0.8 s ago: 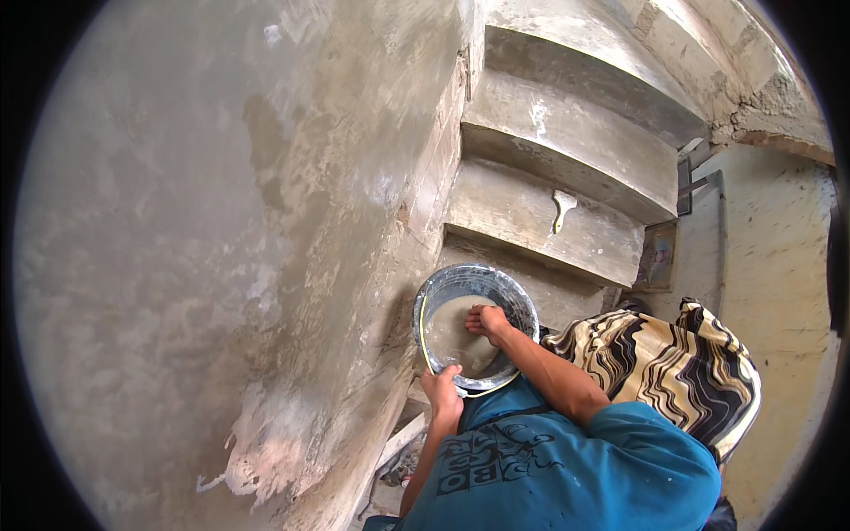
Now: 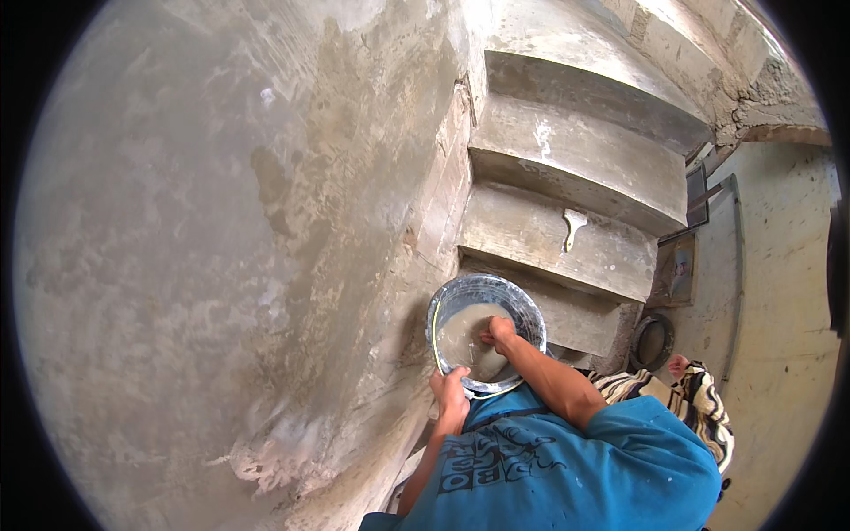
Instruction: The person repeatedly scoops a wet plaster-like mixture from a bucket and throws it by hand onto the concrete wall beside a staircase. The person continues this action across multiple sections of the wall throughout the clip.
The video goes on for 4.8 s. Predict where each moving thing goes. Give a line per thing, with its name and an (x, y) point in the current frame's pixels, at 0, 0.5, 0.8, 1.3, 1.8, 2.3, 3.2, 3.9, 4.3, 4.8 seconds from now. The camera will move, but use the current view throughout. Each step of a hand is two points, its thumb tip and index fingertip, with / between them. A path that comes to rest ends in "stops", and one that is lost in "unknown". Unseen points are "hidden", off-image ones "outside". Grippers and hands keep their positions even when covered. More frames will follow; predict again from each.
right hand: (488, 318)/(483, 322) (500, 322)/(494, 324) (477, 280)/(461, 278) (493, 308)/(488, 313) (496, 317)/(489, 321) (467, 244)/(447, 247) (485, 284)/(475, 287) (486, 222)/(469, 227) (502, 300)/(496, 302) (489, 271)/(482, 273)

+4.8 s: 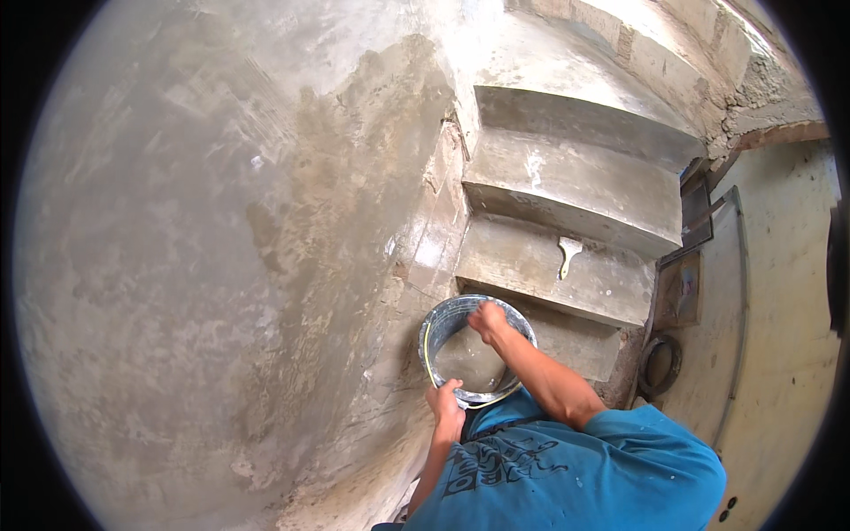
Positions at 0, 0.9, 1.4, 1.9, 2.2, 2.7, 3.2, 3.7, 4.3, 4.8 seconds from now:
right hand: (480, 300)/(474, 302) (493, 323)/(486, 326) (463, 206)/(436, 207) (498, 339)/(488, 340) (475, 209)/(439, 206) (501, 343)/(493, 345) (481, 274)/(467, 279) (488, 281)/(469, 281) (497, 345)/(491, 346) (465, 251)/(459, 247)

